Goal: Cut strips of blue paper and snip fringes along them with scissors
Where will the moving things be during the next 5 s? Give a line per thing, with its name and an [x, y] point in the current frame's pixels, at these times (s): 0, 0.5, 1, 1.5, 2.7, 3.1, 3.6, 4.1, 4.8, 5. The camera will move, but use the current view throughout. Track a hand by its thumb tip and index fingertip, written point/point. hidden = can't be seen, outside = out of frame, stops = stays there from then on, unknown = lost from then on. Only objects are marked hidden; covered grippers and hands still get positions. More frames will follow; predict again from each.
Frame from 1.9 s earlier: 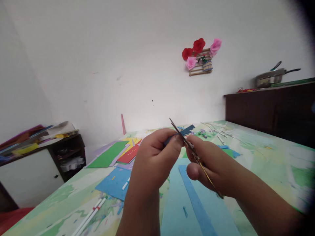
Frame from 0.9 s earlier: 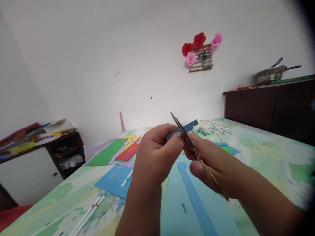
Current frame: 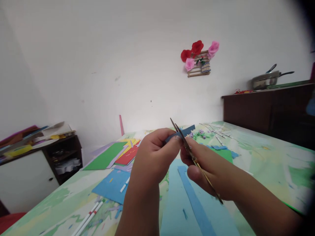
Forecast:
gold-handled scissors: [192, 157] [190, 152] [188, 153] [189, 154] [190, 153] [190, 154] [190, 149] [191, 158] stops
left hand: [179, 138]/[182, 146] [177, 138]/[177, 147] [176, 134]/[178, 142] [177, 135]/[182, 141] [177, 136]/[180, 147] [178, 136]/[181, 146] [177, 137]/[180, 144] [181, 143]/[183, 155] [176, 141]/[180, 150] [177, 140]/[176, 151]
right hand: [185, 171]/[184, 160] [181, 162]/[184, 158] [180, 162]/[180, 156] [182, 165]/[183, 159] [177, 165]/[185, 159] [179, 164]/[185, 159] [174, 160]/[187, 153] [184, 173]/[186, 164] [184, 172]/[185, 163] [188, 176]/[182, 163]

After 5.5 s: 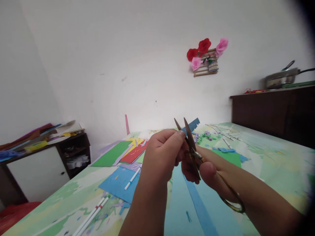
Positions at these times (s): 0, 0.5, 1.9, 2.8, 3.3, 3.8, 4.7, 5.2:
left hand: [182, 133]/[183, 150] [183, 135]/[181, 151] [184, 138]/[186, 152] [180, 135]/[180, 149] stops
right hand: [207, 171]/[178, 167] [204, 166]/[178, 166] [204, 173]/[187, 168] [200, 163]/[196, 170] [200, 169]/[192, 170] [198, 168]/[194, 172] [195, 168]/[189, 169] [191, 164]/[190, 167]

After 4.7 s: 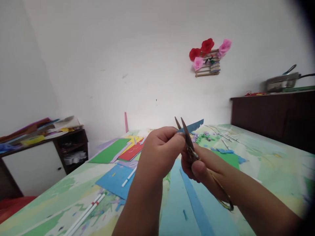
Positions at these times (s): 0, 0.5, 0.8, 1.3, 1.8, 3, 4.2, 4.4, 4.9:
left hand: [182, 138]/[184, 151] [182, 136]/[184, 150] [180, 135]/[179, 149] [183, 134]/[186, 150] [184, 133]/[185, 147] [186, 134]/[181, 142] [182, 131]/[183, 138] [182, 132]/[183, 140] [184, 135]/[185, 142]
right hand: [196, 166]/[189, 168] [192, 162]/[190, 166] [196, 166]/[187, 166] [185, 164]/[187, 162] [180, 160]/[189, 160] [179, 163]/[191, 159] [177, 164]/[189, 160] [177, 165]/[191, 160] [178, 166]/[194, 161]

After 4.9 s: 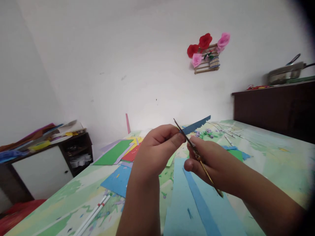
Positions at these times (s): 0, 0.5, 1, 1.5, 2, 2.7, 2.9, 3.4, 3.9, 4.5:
gold-handled scissors: [196, 154] [197, 152] [197, 151] [196, 153] [195, 152] [194, 151] [190, 148] [201, 153] [200, 153] [222, 144]
fringed blue paper strip: [196, 125] [196, 124] [192, 121] [192, 122] [195, 123] [219, 155] [235, 211] [235, 211] [236, 202] [231, 175]
left hand: [183, 135]/[184, 141] [180, 134]/[180, 139] [180, 134]/[179, 137] [182, 134]/[179, 141] [184, 136]/[177, 144] [183, 133]/[177, 141] [175, 127]/[176, 132] outside outside [210, 196]/[211, 204]
right hand: [178, 166]/[195, 160] [180, 161]/[196, 158] [182, 165]/[191, 157] [182, 164]/[194, 158] [178, 166]/[197, 159] [181, 162]/[190, 159] [178, 147]/[184, 153] [197, 145]/[197, 156] [198, 144]/[199, 155] [217, 135]/[218, 148]

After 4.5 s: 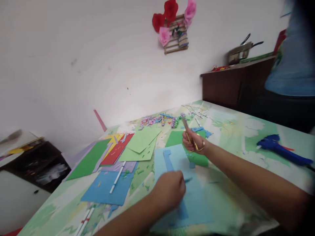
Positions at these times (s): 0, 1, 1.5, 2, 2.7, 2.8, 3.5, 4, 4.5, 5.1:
gold-handled scissors: [189, 133] [228, 181] [271, 231] [262, 224] [195, 173] [193, 172] [185, 172] [184, 175] [190, 160] [196, 148]
long blue paper strip: [170, 167] [170, 167] [170, 167] [182, 187] [181, 190] [180, 187] [199, 220] [193, 232] [153, 214] [151, 215]
small blue paper piece: hidden hidden hidden hidden hidden hidden [169, 158] [166, 162] [179, 173] [177, 171]
left hand: [181, 180]/[182, 185] [173, 173]/[176, 163] [186, 219]/[187, 209] [173, 154]/[170, 150] [167, 165]/[167, 166] [167, 161]/[168, 160] [162, 166]/[154, 169] [159, 170]/[149, 174] [152, 164]/[151, 160] [179, 175]/[178, 174]

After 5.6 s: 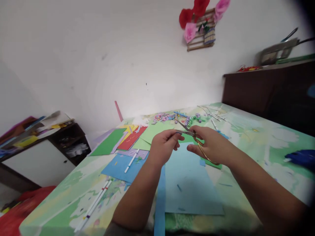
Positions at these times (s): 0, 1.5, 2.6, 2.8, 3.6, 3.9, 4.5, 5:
gold-handled scissors: [194, 135] [188, 139] [186, 142] [185, 143] [182, 144] stops
small blue paper piece: [181, 133] [175, 136] [174, 134] [173, 136] [173, 135] [172, 134] [174, 135] [172, 133]
left hand: [179, 134]/[183, 139] [175, 139]/[178, 146] [173, 137]/[176, 146] [173, 138]/[175, 148] [173, 137]/[175, 145] [172, 136]/[175, 145] [173, 139]/[176, 145] [171, 136]/[175, 145]
right hand: [185, 147]/[191, 141] [180, 157]/[190, 144] [176, 154]/[185, 147] [175, 156]/[184, 148] [174, 156]/[182, 151] [176, 154]/[182, 150] [175, 156]/[184, 151] [174, 157]/[183, 151]

